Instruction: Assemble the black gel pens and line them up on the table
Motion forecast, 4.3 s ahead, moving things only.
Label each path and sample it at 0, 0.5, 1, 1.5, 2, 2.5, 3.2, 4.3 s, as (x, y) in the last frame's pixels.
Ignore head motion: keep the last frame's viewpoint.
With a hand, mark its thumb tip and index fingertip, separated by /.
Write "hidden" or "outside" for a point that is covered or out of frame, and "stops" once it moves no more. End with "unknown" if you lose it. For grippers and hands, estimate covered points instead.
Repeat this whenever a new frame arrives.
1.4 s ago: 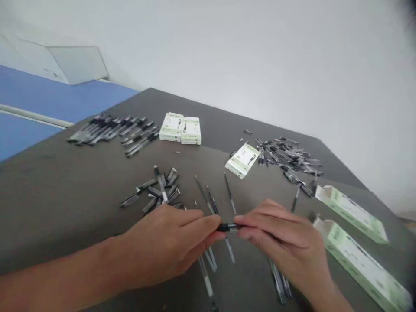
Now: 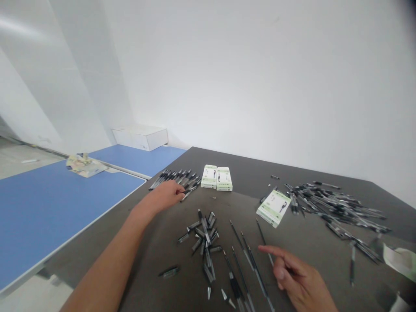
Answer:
capped black gel pen: (187, 195) (191, 196) (193, 195) (194, 195) stops
thin black ink refill: (264, 240) (264, 240) (264, 240) (264, 240) (264, 240) (266, 241) (285, 235) (284, 234)
left hand: (188, 196)/(183, 195) (194, 199)/(192, 195) (196, 196)/(194, 191) (196, 194)/(192, 192) (236, 226)/(228, 228) (217, 216)/(210, 221) (204, 232)/(208, 239) (203, 225)/(203, 232)
right hand: (269, 265)/(260, 252) (263, 276)/(256, 264) (259, 282)/(253, 269) (267, 263)/(264, 258) (267, 249)/(265, 246) (263, 238)/(266, 237) (288, 243)/(283, 236) (287, 246)/(283, 240)

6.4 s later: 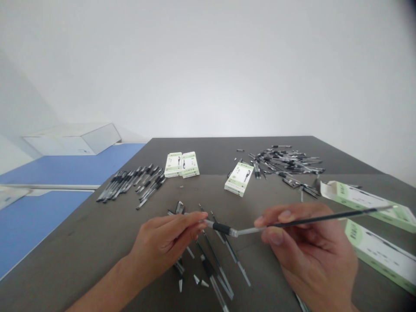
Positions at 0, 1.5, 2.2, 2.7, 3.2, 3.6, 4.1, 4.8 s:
clear pen barrel with black grip: (211, 224) (217, 231) (186, 194) (165, 176) (148, 166) (145, 163) (147, 163) (164, 170)
thin black ink refill: (315, 219) (264, 212) (185, 186) (162, 169) (143, 160) (140, 157) (142, 157) (163, 164)
left hand: (200, 225)/(209, 217) (212, 238)/(215, 237) (187, 202)/(191, 206) (168, 184)/(173, 189) (149, 174)/(157, 181) (144, 171)/(152, 175) (144, 171)/(153, 173) (160, 178)/(166, 178)
right hand: (263, 226)/(278, 225) (242, 224)/(240, 219) (244, 201)/(243, 189) (228, 234)/(226, 233) (193, 226)/(192, 227) (184, 210)/(184, 210) (184, 204)/(189, 205) (188, 199)/(191, 201)

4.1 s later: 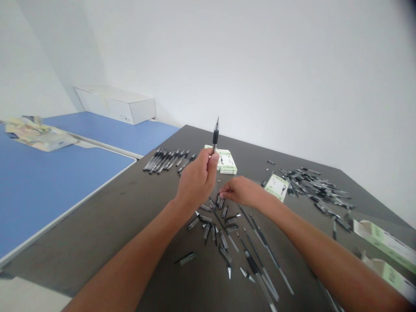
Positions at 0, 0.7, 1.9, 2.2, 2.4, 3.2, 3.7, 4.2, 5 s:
clear pen barrel with black grip: (214, 148) (225, 160) (273, 222) (274, 221) (273, 221) (274, 223) (277, 224) (279, 227) (281, 243)
thin black ink refill: (215, 142) (229, 154) (278, 223) (279, 222) (279, 222) (280, 223) (282, 224) hidden hidden
small silver pen tip cone: (220, 193) hidden (319, 222) (323, 222) (325, 224) (323, 225) (324, 225) (317, 227) (301, 229)
left hand: (216, 155)/(216, 159) (226, 166)/(225, 168) (264, 224)/(271, 220) (264, 223)/(272, 219) (264, 224)/(271, 220) (264, 225)/(271, 221) (267, 228)/(275, 224) (269, 229)/(276, 227) (279, 253)/(282, 253)
right hand: (221, 196)/(223, 198) (230, 192)/(232, 196) (315, 227)/(311, 222) (320, 224)/(315, 222) (322, 226)/(318, 224) (321, 226)/(319, 227) (321, 226)/(322, 226) (312, 228)/(317, 231) (342, 235)/(303, 211)

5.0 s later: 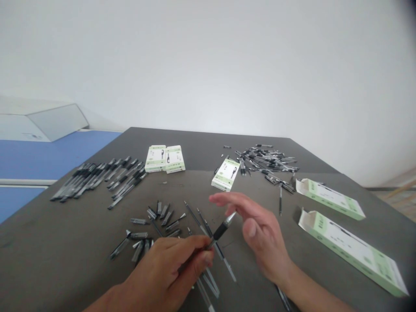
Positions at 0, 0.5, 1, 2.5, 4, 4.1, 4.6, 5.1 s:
clear pen barrel with black grip: (212, 241) (211, 243) (210, 246) (212, 246) (202, 230) (202, 232) (172, 200) (157, 191)
small silver pen tip cone: (230, 218) (222, 214) (220, 217) (219, 218) (226, 210) (224, 211) (178, 174) (159, 164)
left hand: (208, 255)/(213, 251) (208, 257)/(214, 272) (210, 262)/(217, 278) (214, 262)/(218, 285) (196, 239)/(208, 244) (197, 241)/(208, 244) (176, 204)/(180, 216) (162, 195)/(168, 206)

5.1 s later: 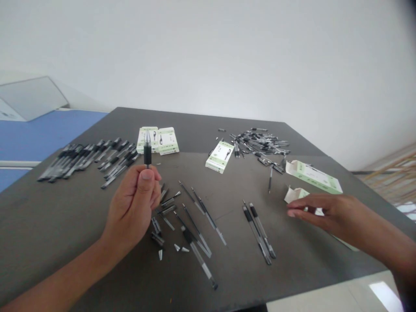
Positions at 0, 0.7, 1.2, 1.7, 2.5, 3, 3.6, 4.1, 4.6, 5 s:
clear pen barrel with black grip: (148, 166) (102, 143) (120, 146) (123, 147) (127, 148) (131, 150) (189, 204) (189, 208) (190, 211) (191, 212)
small silver pen tip cone: (148, 138) (87, 108) (112, 113) (116, 114) (122, 117) (129, 119) (210, 186) (208, 187) (210, 190) (212, 191)
clear and black pen cap: hidden hidden hidden hidden hidden (154, 230) (228, 163) (222, 171) (217, 176) (217, 176)
left hand: (152, 169)/(160, 181) (110, 143)/(124, 160) (121, 150)/(137, 164) unknown

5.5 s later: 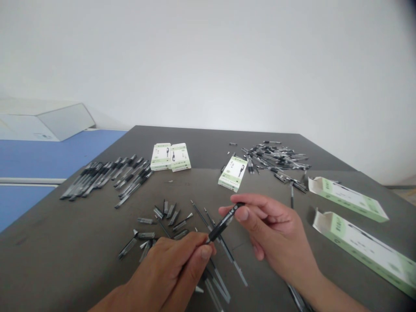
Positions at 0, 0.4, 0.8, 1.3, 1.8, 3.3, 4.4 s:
clear pen barrel with black grip: (208, 241) (206, 237) (206, 239) (166, 182) (133, 194) hidden hidden
clear and black pen cap: (232, 213) (230, 211) (229, 212) (176, 158) (141, 190) hidden hidden
left hand: (208, 249)/(211, 266) (206, 247)/(213, 255) (207, 246)/(213, 253) (164, 188)/(169, 187) (139, 197)/(130, 200) (193, 220)/(191, 220) (141, 209)/(150, 211)
right hand: (233, 208)/(225, 203) (235, 214)/(226, 195) (232, 216)/(223, 198) (241, 198)/(238, 175) (226, 216)/(213, 199) (217, 230)/(219, 232) (220, 239)/(224, 243)

